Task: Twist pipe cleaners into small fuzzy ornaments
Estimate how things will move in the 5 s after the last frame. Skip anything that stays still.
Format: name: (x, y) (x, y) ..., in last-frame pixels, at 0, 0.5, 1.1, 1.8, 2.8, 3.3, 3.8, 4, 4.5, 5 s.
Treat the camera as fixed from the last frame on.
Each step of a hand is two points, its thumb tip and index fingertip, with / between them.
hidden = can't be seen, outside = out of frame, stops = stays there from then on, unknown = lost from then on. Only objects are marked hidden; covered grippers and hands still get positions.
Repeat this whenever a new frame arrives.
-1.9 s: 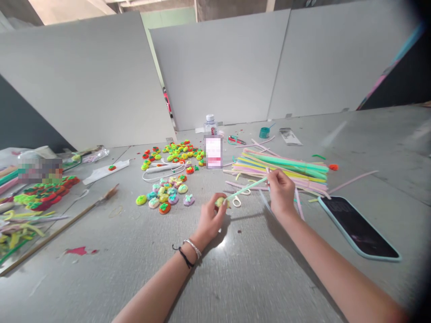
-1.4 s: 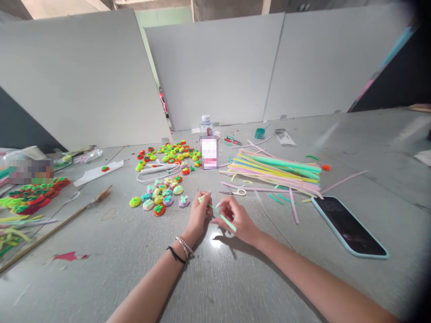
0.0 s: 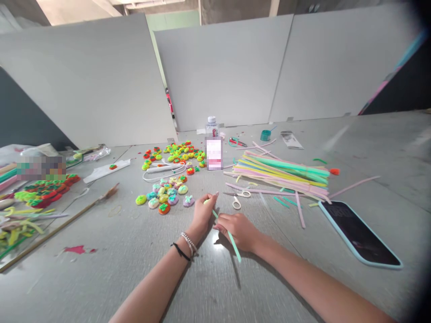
small yellow pipe cleaner ornament: (207, 203) (206, 202) (214, 198) (223, 193) (226, 197) stops
mint green pipe cleaner: (230, 236) (231, 239) (225, 240) (251, 191) (241, 171) (252, 215) (243, 234) (245, 234) (245, 225) (251, 219)
left hand: (219, 193)/(214, 205) (218, 192)/(213, 205) (214, 191)/(209, 202) (226, 200)/(221, 187) (221, 197)/(224, 194) (222, 197)/(221, 196) (224, 200)/(226, 198) stops
right hand: (216, 227)/(222, 232) (216, 230)/(222, 234) (213, 236)/(220, 239) (236, 193)/(234, 198) (226, 203)/(226, 192) (225, 204)/(228, 200) (226, 206)/(229, 204) (226, 206)/(229, 205) (226, 202)/(227, 201) (226, 202)/(228, 202)

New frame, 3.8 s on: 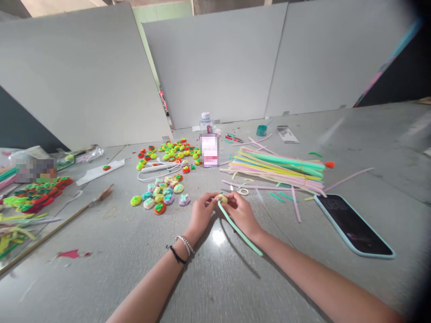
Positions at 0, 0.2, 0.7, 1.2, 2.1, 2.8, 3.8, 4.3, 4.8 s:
mint green pipe cleaner: (238, 231) (241, 231) (241, 222) (246, 216) (224, 236) (219, 237) (207, 231) (212, 238) (214, 236)
left hand: (219, 198)/(221, 196) (221, 198)/(221, 196) (219, 198)/(220, 197) (219, 198)/(221, 197) (215, 195)/(216, 194) (222, 201)/(222, 208) (219, 198)/(221, 196) (215, 195)/(217, 202) (218, 196)/(219, 203)
right hand: (221, 203)/(224, 202) (221, 203)/(224, 202) (221, 200)/(223, 199) (222, 200)/(223, 200) (222, 199)/(222, 200) (226, 195)/(227, 201) (222, 199)/(220, 209) (222, 200)/(221, 211) (223, 198)/(224, 211)

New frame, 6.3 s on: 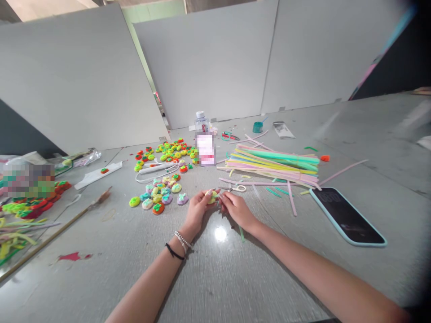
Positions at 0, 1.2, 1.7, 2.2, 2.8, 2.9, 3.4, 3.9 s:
small yellow pipe cleaner ornament: (212, 196) (218, 195) (219, 197) (221, 199) (220, 199) (214, 196) (214, 199) (219, 197)
mint green pipe cleaner: (239, 228) (242, 228) (242, 233) (241, 236) (229, 231) (210, 236) (222, 235) (234, 230)
left hand: (212, 191)/(216, 193) (214, 192)/(219, 193) (216, 193)/(223, 195) (218, 195)/(225, 200) (215, 193)/(225, 200) (208, 188)/(219, 196) (207, 189)/(224, 201) (216, 193)/(226, 199)
right hand: (221, 196)/(221, 205) (218, 202)/(218, 192) (220, 205)/(213, 191) (220, 205)/(215, 195) (218, 206)/(212, 191) (220, 202)/(214, 187) (214, 211)/(210, 193) (217, 204)/(214, 192)

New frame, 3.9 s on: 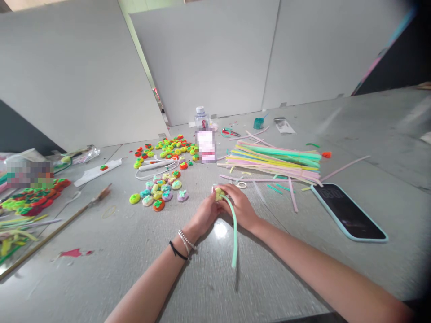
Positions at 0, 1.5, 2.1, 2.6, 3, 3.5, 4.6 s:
mint green pipe cleaner: (235, 226) (223, 227) (240, 209) (244, 203) (243, 203) (224, 192) (227, 216)
left hand: (217, 190)/(227, 196) (211, 186)/(225, 192) (212, 187)/(218, 182) (226, 197)/(222, 187) (223, 195)/(223, 190) (212, 188)/(223, 190) (220, 193)/(221, 189)
right hand: (218, 201)/(215, 189) (218, 201)/(215, 185) (225, 193)/(224, 194) (227, 190)/(227, 192) (227, 191)/(227, 192) (223, 197)/(222, 197) (219, 201)/(212, 189)

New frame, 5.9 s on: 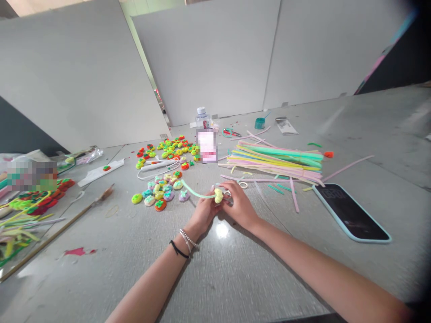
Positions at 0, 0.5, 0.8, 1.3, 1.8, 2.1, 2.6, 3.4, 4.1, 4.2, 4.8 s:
mint green pipe cleaner: (197, 195) (193, 205) (192, 208) (191, 201) (193, 205) (191, 201) (193, 195) (187, 206) (238, 181) (238, 179) (223, 205)
left hand: (218, 190)/(223, 193) (213, 189)/(218, 192) (213, 187)/(217, 190) (214, 186)/(215, 190) (214, 187)/(219, 190) (212, 186)/(215, 191) (215, 190)/(216, 198) (211, 188)/(212, 191) (221, 194)/(218, 187) stops
right hand: (225, 201)/(217, 187) (220, 198)/(215, 186) (219, 200)/(214, 187) (218, 202)/(212, 192) (220, 198)/(219, 189) (219, 201)/(217, 192) (219, 202)/(219, 200) (217, 205)/(214, 193) (228, 189)/(224, 189) (228, 189)/(225, 189) (225, 196)/(220, 195)

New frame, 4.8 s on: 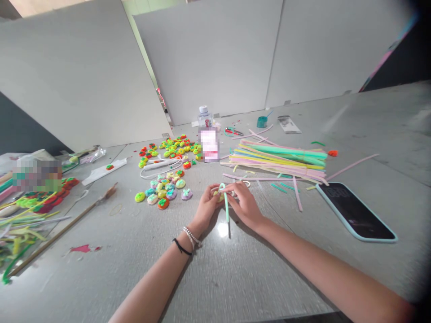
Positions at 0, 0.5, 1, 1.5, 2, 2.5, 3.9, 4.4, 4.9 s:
mint green pipe cleaner: (226, 204) (224, 210) (236, 207) (225, 191) hidden hidden (228, 228) (217, 218) hidden
left hand: (223, 192)/(221, 187) (221, 194)/(216, 183) (223, 191)/(219, 183) (221, 191)/(220, 182) (219, 189)/(224, 183) (221, 189)/(223, 182) (224, 192)/(227, 188) (226, 193)/(229, 190) (226, 195)/(226, 185)
right hand: (228, 194)/(223, 193) (226, 197)/(219, 197) (228, 187)/(230, 189) (226, 189)/(225, 193) (222, 197)/(221, 198) (224, 196)/(224, 192) (227, 193)/(222, 193) (228, 193)/(227, 193) (228, 185)/(229, 200)

